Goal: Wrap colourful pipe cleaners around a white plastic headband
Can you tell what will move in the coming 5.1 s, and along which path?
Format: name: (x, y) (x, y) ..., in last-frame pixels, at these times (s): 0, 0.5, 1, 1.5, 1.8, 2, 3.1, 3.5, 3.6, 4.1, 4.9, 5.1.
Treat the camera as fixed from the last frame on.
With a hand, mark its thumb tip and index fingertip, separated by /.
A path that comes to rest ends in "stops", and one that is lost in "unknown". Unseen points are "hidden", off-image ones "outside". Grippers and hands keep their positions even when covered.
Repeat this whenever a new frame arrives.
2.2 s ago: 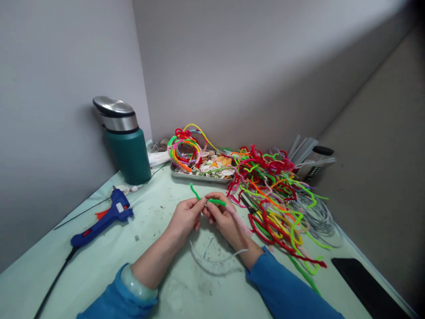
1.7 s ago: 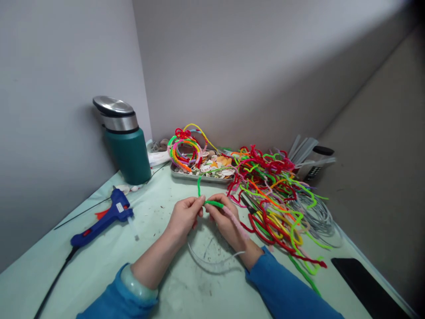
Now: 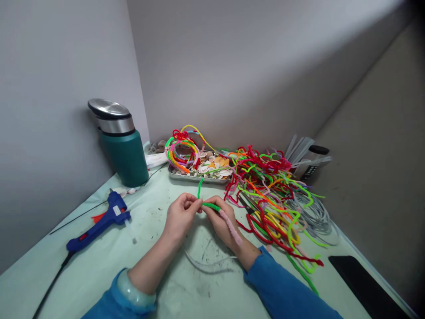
white plastic headband, partly wrapped: (186, 252) (187, 250) (186, 252) (184, 250) (184, 250) (186, 250) (187, 240) (185, 239) (185, 239) (184, 241) (185, 240) (188, 240)
left hand: (202, 199)/(199, 203) (202, 200)/(202, 206) (204, 201)/(203, 204) (205, 202)/(203, 207) (204, 201)/(202, 208) (203, 200)/(202, 203) (203, 199)/(203, 198) (203, 200)/(204, 199) (203, 200)/(203, 199) (204, 203)/(200, 204) (205, 207)/(205, 207) (205, 205)/(207, 206)
right hand: (205, 206)/(204, 208) (204, 205)/(204, 207) (206, 206)/(204, 209) (206, 208)/(204, 198) (205, 209)/(202, 200) (205, 207)/(204, 203) (209, 203)/(205, 207) (208, 204)/(206, 202) (208, 205)/(206, 201) (206, 207)/(203, 202) (206, 207)/(204, 205) (208, 205)/(207, 204)

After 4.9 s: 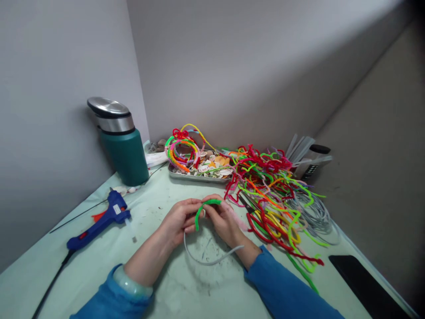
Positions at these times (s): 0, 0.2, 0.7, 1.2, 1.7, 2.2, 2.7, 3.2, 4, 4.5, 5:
white plastic headband, partly wrapped: (185, 238) (187, 238) (187, 241) (185, 247) (187, 238) (190, 248) (190, 248) (189, 249) (182, 236) (194, 238) (193, 245)
left hand: (204, 205)/(204, 206) (204, 204)/(206, 205) (209, 203)/(208, 200) (207, 204)/(207, 202) (208, 203)/(205, 199) (203, 207)/(203, 201) (203, 203)/(203, 202) (203, 204)/(207, 201) (203, 197)/(201, 212) (206, 202)/(206, 201) (202, 205)/(208, 198)
right hand: (205, 205)/(203, 203) (207, 204)/(206, 203) (210, 202)/(208, 199) (208, 204)/(207, 202) (213, 201)/(208, 202) (211, 200)/(206, 203) (210, 202)/(206, 206) (211, 201)/(207, 206) (206, 206)/(204, 207) (211, 199)/(210, 200) (209, 201)/(208, 202)

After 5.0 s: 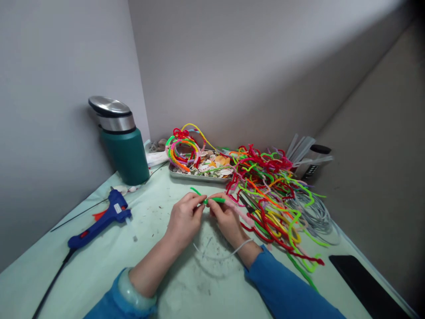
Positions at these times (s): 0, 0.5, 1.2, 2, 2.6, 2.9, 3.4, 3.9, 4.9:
white plastic headband, partly wrapped: (195, 245) (191, 249) (187, 243) (195, 241) (189, 239) (187, 239) (185, 244) (194, 245) (192, 244)
left hand: (203, 205)/(209, 198) (201, 203)/(210, 200) (207, 204)/(204, 203) (206, 213)/(206, 203) (207, 199)/(204, 205) (206, 199)/(203, 207) (204, 199)/(201, 206) (204, 204)/(206, 202) (203, 205)/(208, 201)

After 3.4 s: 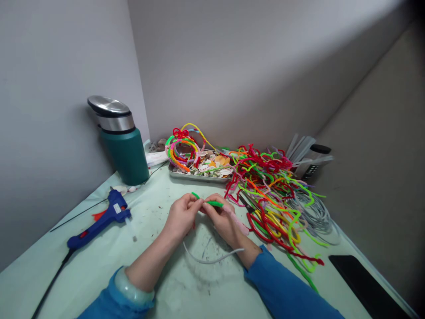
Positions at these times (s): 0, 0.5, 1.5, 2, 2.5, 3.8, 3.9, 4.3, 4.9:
white plastic headband, partly wrapped: (185, 244) (194, 245) (191, 244) (188, 245) (187, 245) (191, 246) (190, 246) (189, 244) (183, 241)
left hand: (203, 199)/(200, 206) (203, 204)/(205, 202) (202, 205)/(208, 201) (203, 203)/(208, 201) (203, 202)/(204, 203) (207, 209)/(205, 201) (206, 208)/(206, 201) (204, 202)/(205, 201) (205, 200)/(202, 202)

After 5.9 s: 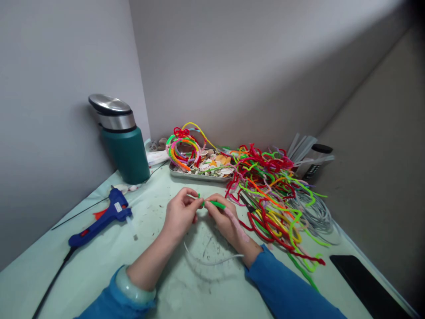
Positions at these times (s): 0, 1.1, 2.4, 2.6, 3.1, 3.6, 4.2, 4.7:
left hand: (203, 198)/(199, 197) (201, 200)/(203, 196) (202, 202)/(208, 199) (203, 201)/(206, 201) (205, 200)/(202, 203) (205, 201)/(205, 203) (204, 200)/(202, 203) (205, 200)/(201, 202)

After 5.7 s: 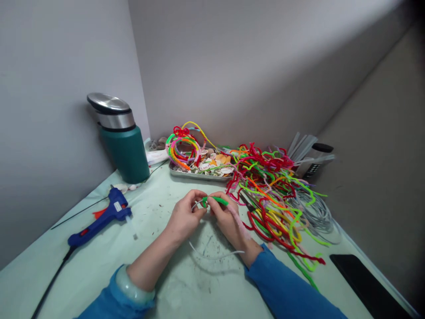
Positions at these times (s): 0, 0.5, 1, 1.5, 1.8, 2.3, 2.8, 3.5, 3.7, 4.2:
white plastic headband, partly wrapped: (191, 244) (192, 247) (193, 250) (193, 251) (193, 251) (192, 248) (189, 240) (187, 235) (186, 235) (188, 243)
left hand: (206, 209)/(206, 198) (203, 208)/(208, 198) (199, 209)/(208, 198) (198, 209)/(208, 200) (202, 207)/(208, 199) (204, 205)/(206, 200) (208, 199)/(204, 202) (204, 203)/(206, 202) (202, 204)/(206, 201) (203, 196)/(201, 198)

